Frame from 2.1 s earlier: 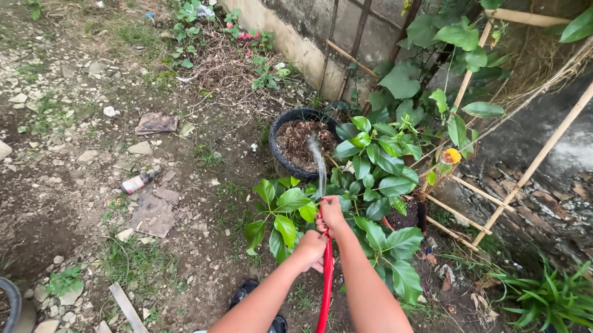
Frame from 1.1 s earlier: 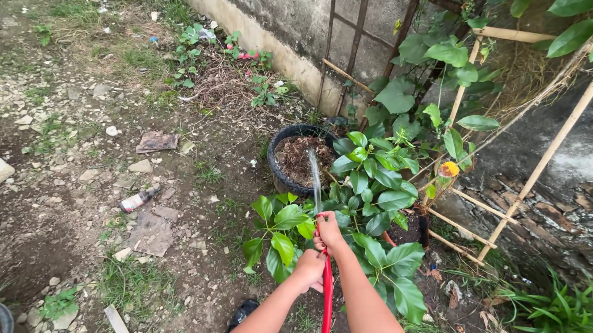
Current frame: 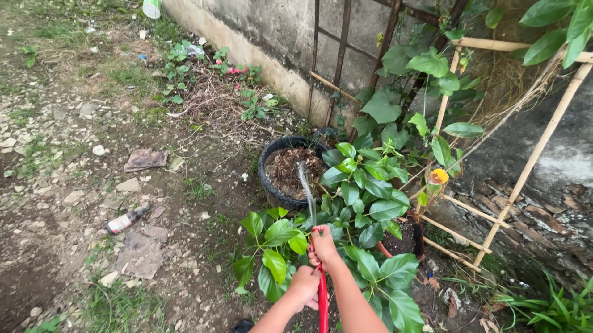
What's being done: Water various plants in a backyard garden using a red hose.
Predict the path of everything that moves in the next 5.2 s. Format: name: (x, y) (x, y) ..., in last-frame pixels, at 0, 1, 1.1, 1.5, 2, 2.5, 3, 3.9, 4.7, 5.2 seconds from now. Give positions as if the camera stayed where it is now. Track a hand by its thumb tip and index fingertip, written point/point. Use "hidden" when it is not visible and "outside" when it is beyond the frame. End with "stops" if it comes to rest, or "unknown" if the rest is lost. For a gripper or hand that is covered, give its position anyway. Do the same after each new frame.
red garden hose: (322, 282) (321, 283) (323, 283) (323, 283) (327, 290) (328, 292) (334, 291) (342, 305) (324, 287) (327, 282)
left hand: (318, 270)/(321, 278) (317, 270)/(319, 277) (317, 270)/(319, 278) (317, 270)/(320, 278) (322, 275)/(324, 285) (325, 276)/(326, 287) (330, 286)/(332, 295) (337, 307)/(336, 308) (321, 289)/(323, 293) (327, 282)/(327, 284)
right hand: (312, 231)/(313, 231) (307, 231)/(307, 231) (306, 231)/(306, 232) (305, 234)/(306, 233) (315, 241)/(316, 240) (323, 238)/(324, 239) (343, 240)/(347, 240) (336, 257)/(337, 258) (316, 239)/(318, 240) (317, 234)/(319, 234)

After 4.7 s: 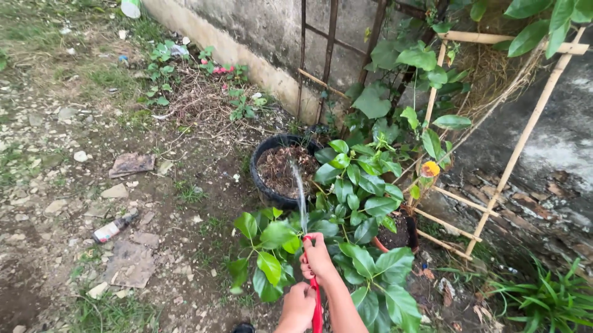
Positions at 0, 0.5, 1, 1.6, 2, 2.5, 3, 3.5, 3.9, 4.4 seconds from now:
left hand: (313, 290)/(315, 294) (318, 283)/(318, 285) (312, 284)/(312, 285) (317, 297)/(313, 296) (318, 299)/(313, 297) stops
right hand: (306, 240)/(307, 240) (306, 235)/(308, 234) (306, 234)/(309, 233) (314, 249)/(316, 251) (313, 253)/(315, 254) (312, 253)/(314, 254) (311, 252)/(313, 254) (312, 253)/(314, 254) (312, 253)/(315, 254) (310, 257)/(312, 257)

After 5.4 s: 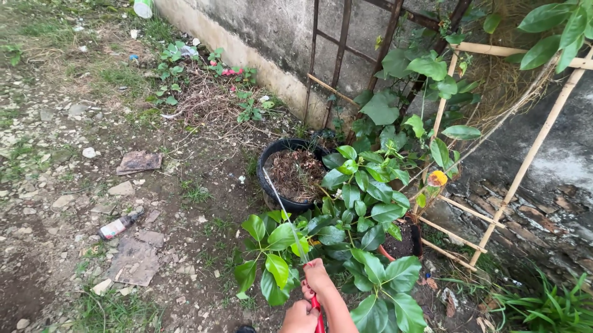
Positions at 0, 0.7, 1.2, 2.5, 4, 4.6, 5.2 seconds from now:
red garden hose: (315, 303) (336, 320) (340, 320) (319, 296) stops
left hand: (316, 310)/(312, 311) (337, 326)/(332, 327) (341, 325)/(335, 326) (319, 299)/(318, 301) stops
right hand: (306, 266)/(308, 266) (327, 285)/(331, 282) (337, 284)/(343, 284) (318, 249)/(319, 251) stops

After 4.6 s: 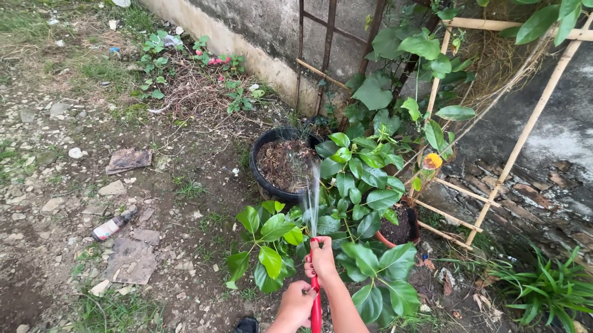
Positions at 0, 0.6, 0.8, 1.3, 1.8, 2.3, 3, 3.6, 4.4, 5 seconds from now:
right hand: (313, 241)/(315, 242) (312, 240)/(315, 241) (313, 239)/(316, 239) (311, 238)/(314, 239) (306, 238)/(309, 238) (303, 240)/(305, 240) (304, 240)/(307, 240) (299, 242)/(301, 242) (300, 240)/(301, 240) (301, 237)/(303, 237)

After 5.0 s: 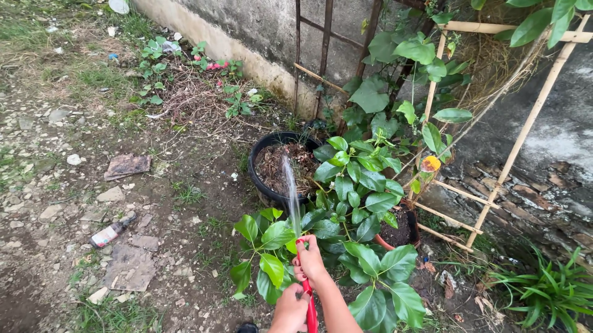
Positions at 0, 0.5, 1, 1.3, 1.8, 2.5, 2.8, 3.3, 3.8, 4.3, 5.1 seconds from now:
right hand: (298, 243)/(300, 243) (302, 241)/(305, 240) (308, 248)/(310, 247) (297, 247)/(298, 246) (286, 243)/(288, 244) (287, 243)/(288, 244) (300, 240)/(301, 241) (305, 236)/(306, 237) (311, 237)/(313, 238) (311, 243)/(313, 244) (307, 247)/(309, 247)

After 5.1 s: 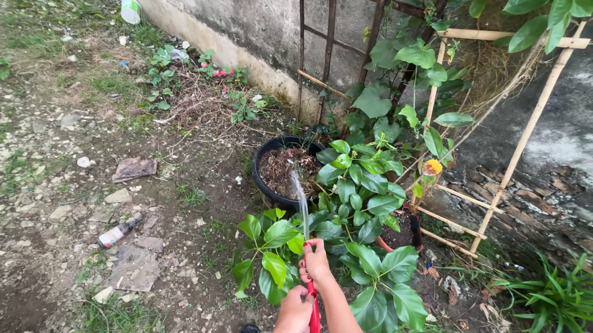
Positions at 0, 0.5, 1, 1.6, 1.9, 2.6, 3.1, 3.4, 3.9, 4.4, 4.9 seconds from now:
right hand: (305, 246)/(307, 246) (310, 248)/(313, 249) (307, 246)/(310, 246) (309, 247)/(311, 248) (310, 248)/(312, 249) (314, 248)/(315, 250) (314, 248)/(316, 250) (312, 249)/(314, 250) (303, 246)/(305, 246) (293, 245)/(294, 245) (289, 246)/(290, 246)

